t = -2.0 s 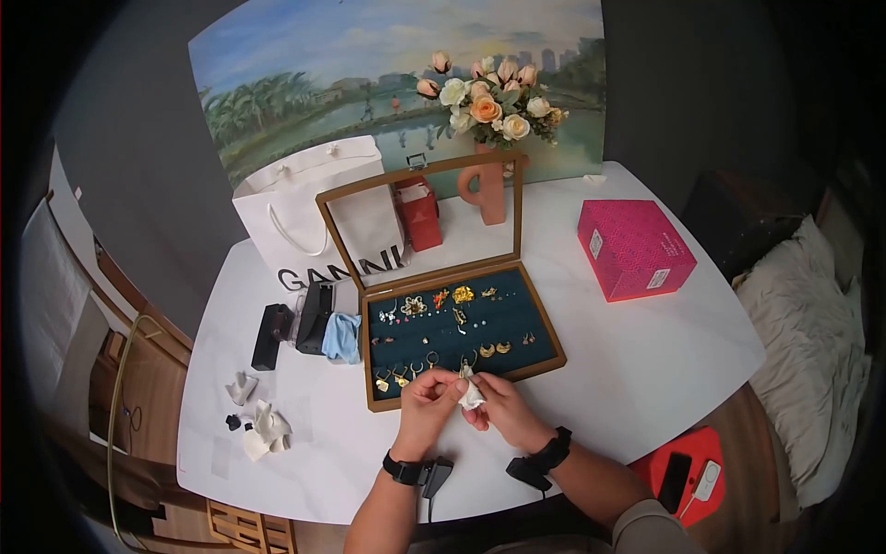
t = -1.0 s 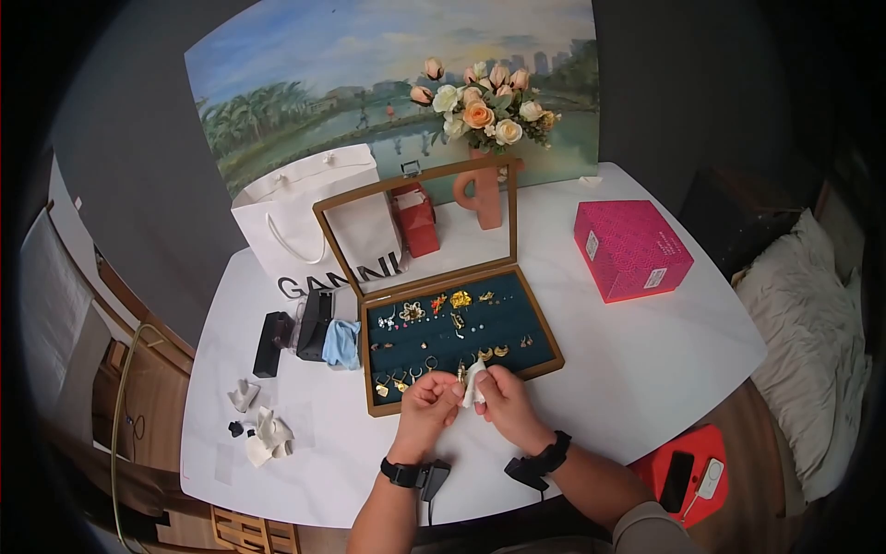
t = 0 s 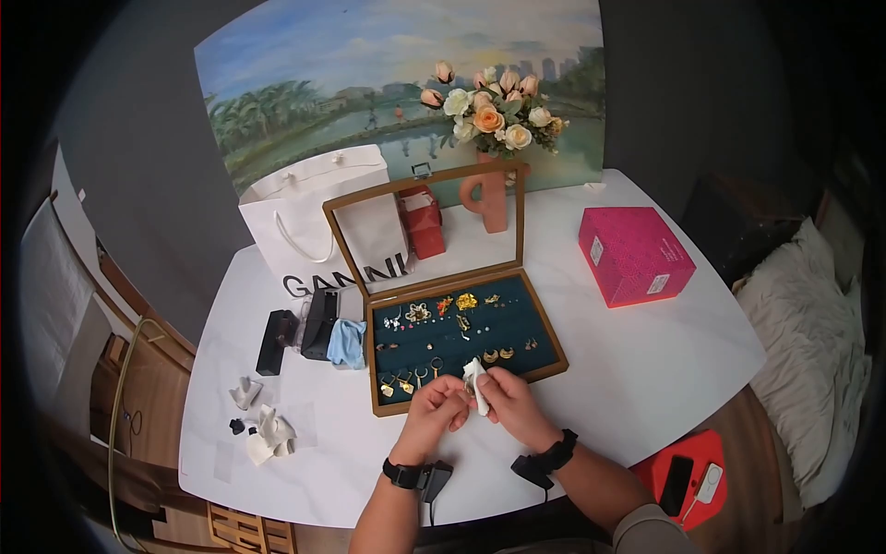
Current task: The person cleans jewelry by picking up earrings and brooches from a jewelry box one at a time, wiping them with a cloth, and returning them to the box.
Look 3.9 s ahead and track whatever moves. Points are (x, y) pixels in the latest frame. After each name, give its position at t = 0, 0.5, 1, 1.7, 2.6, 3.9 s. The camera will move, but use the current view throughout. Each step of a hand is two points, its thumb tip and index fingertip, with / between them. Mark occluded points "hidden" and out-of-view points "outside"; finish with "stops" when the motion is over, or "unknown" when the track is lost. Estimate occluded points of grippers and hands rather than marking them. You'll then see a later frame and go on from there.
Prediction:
left hand: (464, 395)/(468, 396) (471, 390)/(473, 397) (462, 387)/(467, 398) (465, 385)/(462, 386) (483, 405)/(481, 408) (458, 378)/(462, 387)
right hand: (480, 377)/(476, 392) (488, 373)/(484, 388) (472, 390)/(484, 388) (503, 366)/(491, 383) (488, 371)/(480, 387) (472, 390)/(473, 395)

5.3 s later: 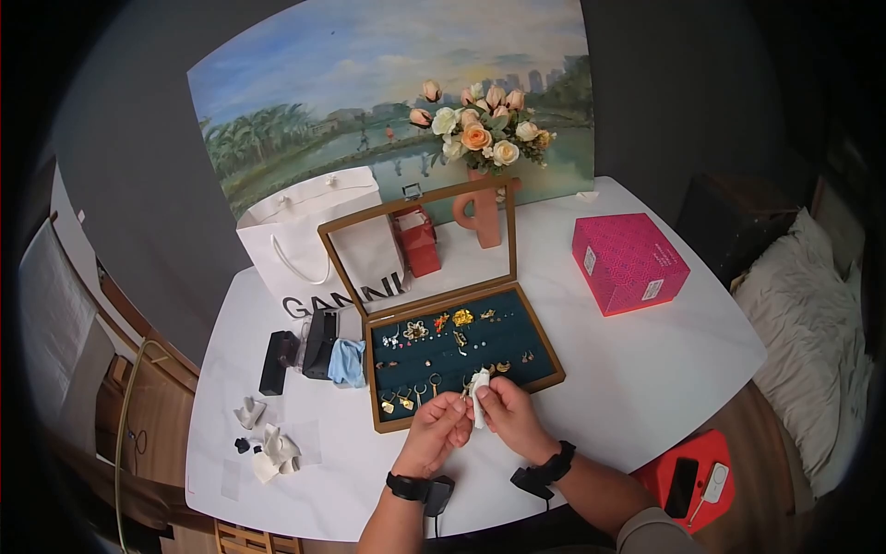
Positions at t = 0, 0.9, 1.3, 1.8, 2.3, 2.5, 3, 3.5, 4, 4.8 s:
left hand: (458, 399)/(468, 409) (474, 414)/(475, 412) (472, 413)/(472, 409) (475, 415)/(475, 411) (475, 417)/(479, 411) (461, 402)/(464, 403) (454, 399)/(461, 408) (453, 398)/(460, 411) (461, 403)/(466, 417) (464, 403)/(472, 415)

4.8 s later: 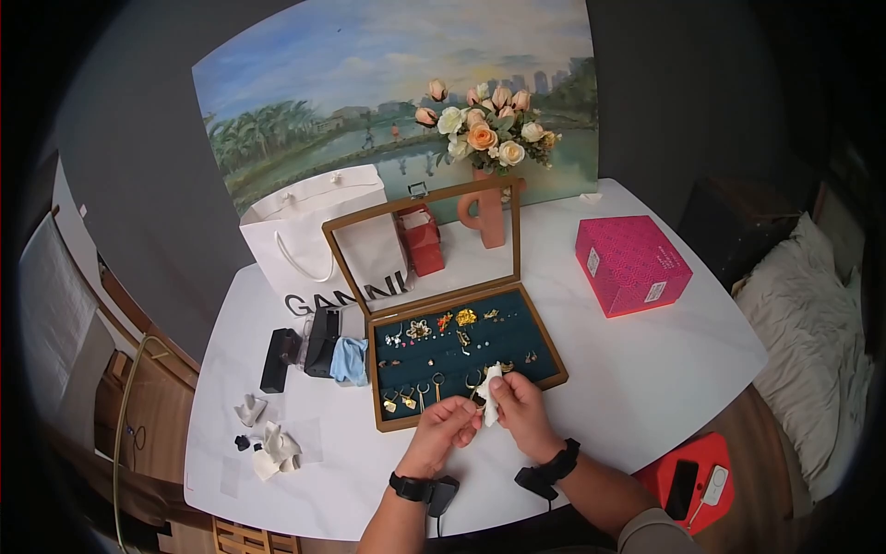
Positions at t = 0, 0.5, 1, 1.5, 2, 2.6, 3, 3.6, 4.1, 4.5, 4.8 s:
white wiping cloth: (491, 392) (487, 395) (490, 391) (478, 398) (484, 396) (457, 381) (449, 376) (448, 375) (452, 375) (468, 385) (492, 379)
gold hoop earring: (478, 397) (475, 395) (462, 386) (464, 391) hidden hidden hidden hidden hidden hidden (466, 389)
left hand: (468, 403)/(475, 414) (467, 401)/(475, 414) (470, 401)/(470, 400) (472, 406)/(469, 409) (485, 423)/(480, 422) (463, 399)/(461, 406) (454, 391)/(454, 400) (452, 392)/(452, 400) (460, 394)/(457, 401) (475, 409)/(469, 409) (471, 404)/(468, 406)
right hand: (494, 382)/(491, 396) (490, 386)/(489, 398) (496, 381)/(494, 393) (474, 402)/(481, 405) (480, 393)/(487, 405) (502, 448)/(491, 431) outside outside/(476, 552) (451, 440)/(446, 425) (470, 383)/(477, 392) (499, 368)/(498, 381)

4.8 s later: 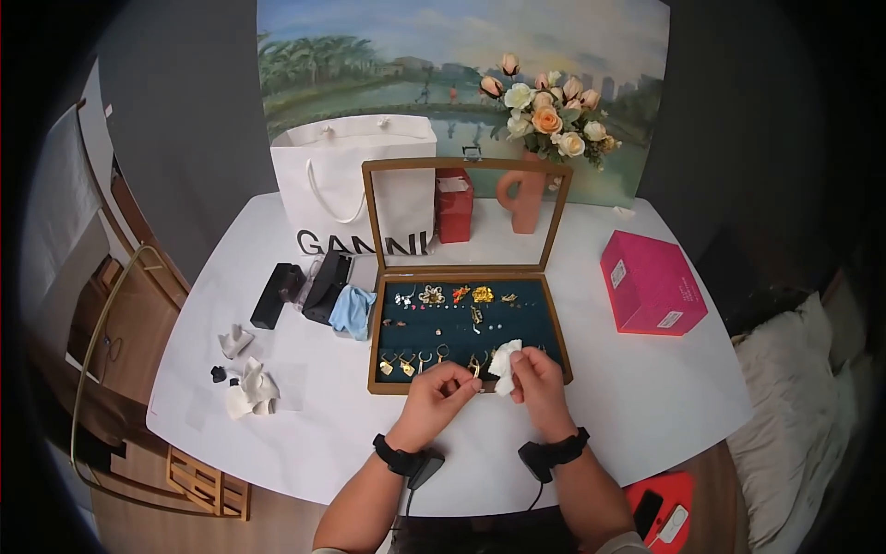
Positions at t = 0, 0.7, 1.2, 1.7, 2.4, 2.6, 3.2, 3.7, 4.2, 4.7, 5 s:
white wiping cloth: (504, 364) (501, 367) (489, 379) (486, 385) (481, 393) (478, 407) (482, 395) (491, 395) (515, 375) (489, 375) (489, 376)
gold hoop earring: (475, 368) (476, 369) (476, 366) (473, 392) (469, 372) (471, 381) hidden hidden (486, 385) hidden hidden
right hand: (514, 354)/(509, 368) (512, 355)/(502, 373) (493, 371)/(484, 382) (487, 376)/(482, 389) (486, 379)/(479, 395) (483, 391)/(478, 409) (475, 403)/(484, 404) (486, 396)/(479, 395) (515, 374)/(510, 381) (502, 384)/(490, 389) (495, 387)/(484, 392)

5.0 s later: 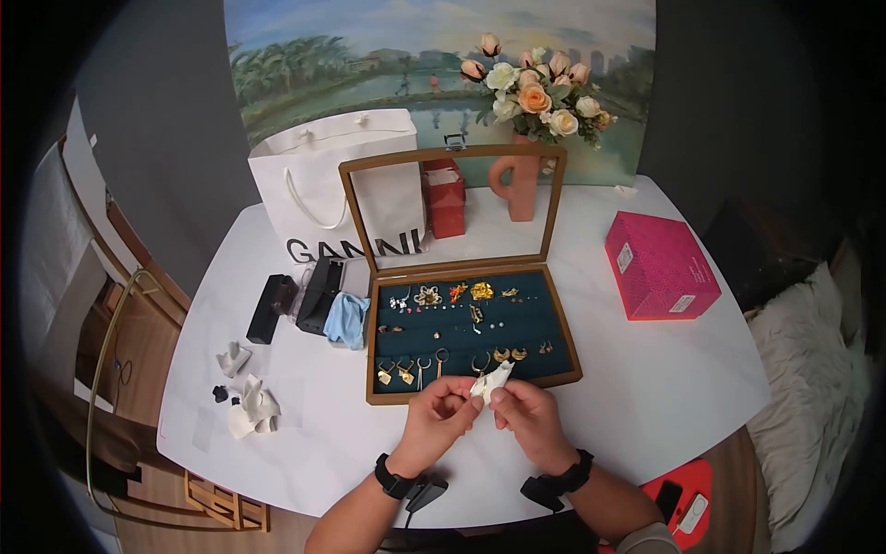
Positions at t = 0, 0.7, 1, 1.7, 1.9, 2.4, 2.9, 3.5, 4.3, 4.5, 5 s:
white wiping cloth: (490, 382) (485, 391) (485, 391) (494, 393) (504, 388) (473, 426) (477, 416) (544, 364) (508, 377) (500, 385) (488, 396)
gold hoop earring: hidden hidden hidden (483, 388) (448, 364) (476, 355) hidden hidden (467, 362) stops
gold hoop earring: (480, 361) (480, 361) (480, 361) (480, 361) (480, 361) (480, 361) (480, 361) (485, 355) (497, 391) (483, 378) (485, 381)
left hand: (479, 403)/(477, 387) (486, 409)/(477, 398) (485, 414)/(478, 403) (475, 404)/(475, 400) (447, 378)/(447, 375) (469, 357)/(466, 355) (461, 382)/(462, 379) (490, 367)/(486, 364) (496, 406)/(491, 403) (485, 400)/(480, 395) (483, 407)/(481, 397)
right hand: (496, 395)/(486, 400) (494, 397)/(486, 407) (492, 399)/(487, 408) (507, 384)/(500, 401) (514, 380)/(505, 398) (475, 424)/(481, 429) (480, 413)/(486, 420) (558, 354)/(538, 370) (508, 378)/(514, 386) (502, 392)/(506, 396) (495, 393)/(492, 399)

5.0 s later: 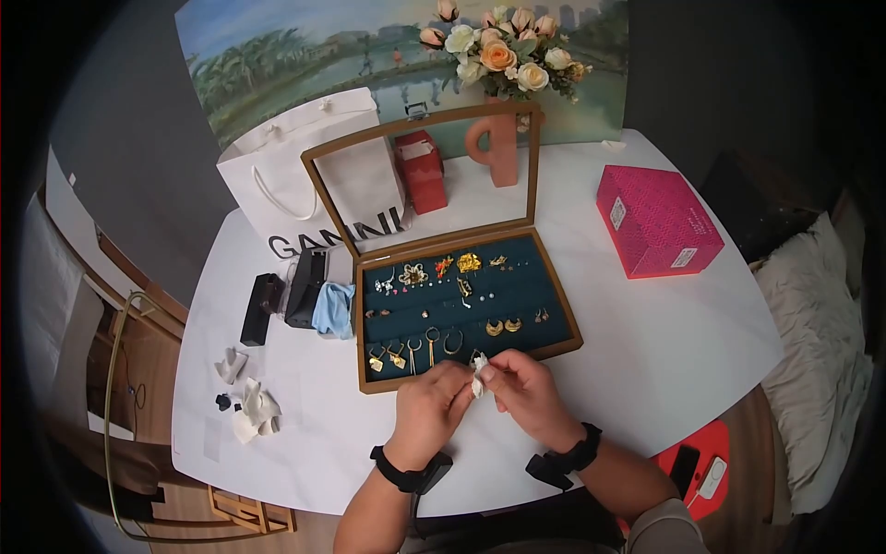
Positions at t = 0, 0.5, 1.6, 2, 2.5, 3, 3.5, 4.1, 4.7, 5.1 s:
white wiping cloth: (479, 375) (486, 370) (498, 373) (486, 377) (499, 366) (501, 362) (469, 440) (475, 447) (470, 443) (476, 411)
gold hoop earring: (476, 359) (478, 363) (475, 370) (474, 372) (476, 375) (462, 348) (470, 325) (472, 328) stops
left hand: (476, 388)/(472, 377) (485, 393)/(483, 385) (494, 403)/(489, 358) (485, 392)/(478, 361) (484, 390)/(480, 366) (461, 363)/(461, 362) (472, 333)/(466, 328) (477, 349)/(482, 338) (457, 373)/(455, 368) (428, 355)/(420, 343)
right hand: (486, 371)/(484, 378) (496, 362)/(490, 374) (511, 349)/(498, 372) (499, 361)/(487, 382) (510, 353)/(496, 373) (512, 349)/(505, 362) (469, 430)/(481, 430) (475, 437)/(485, 436) (469, 431)/(482, 431) (476, 393)/(466, 400)

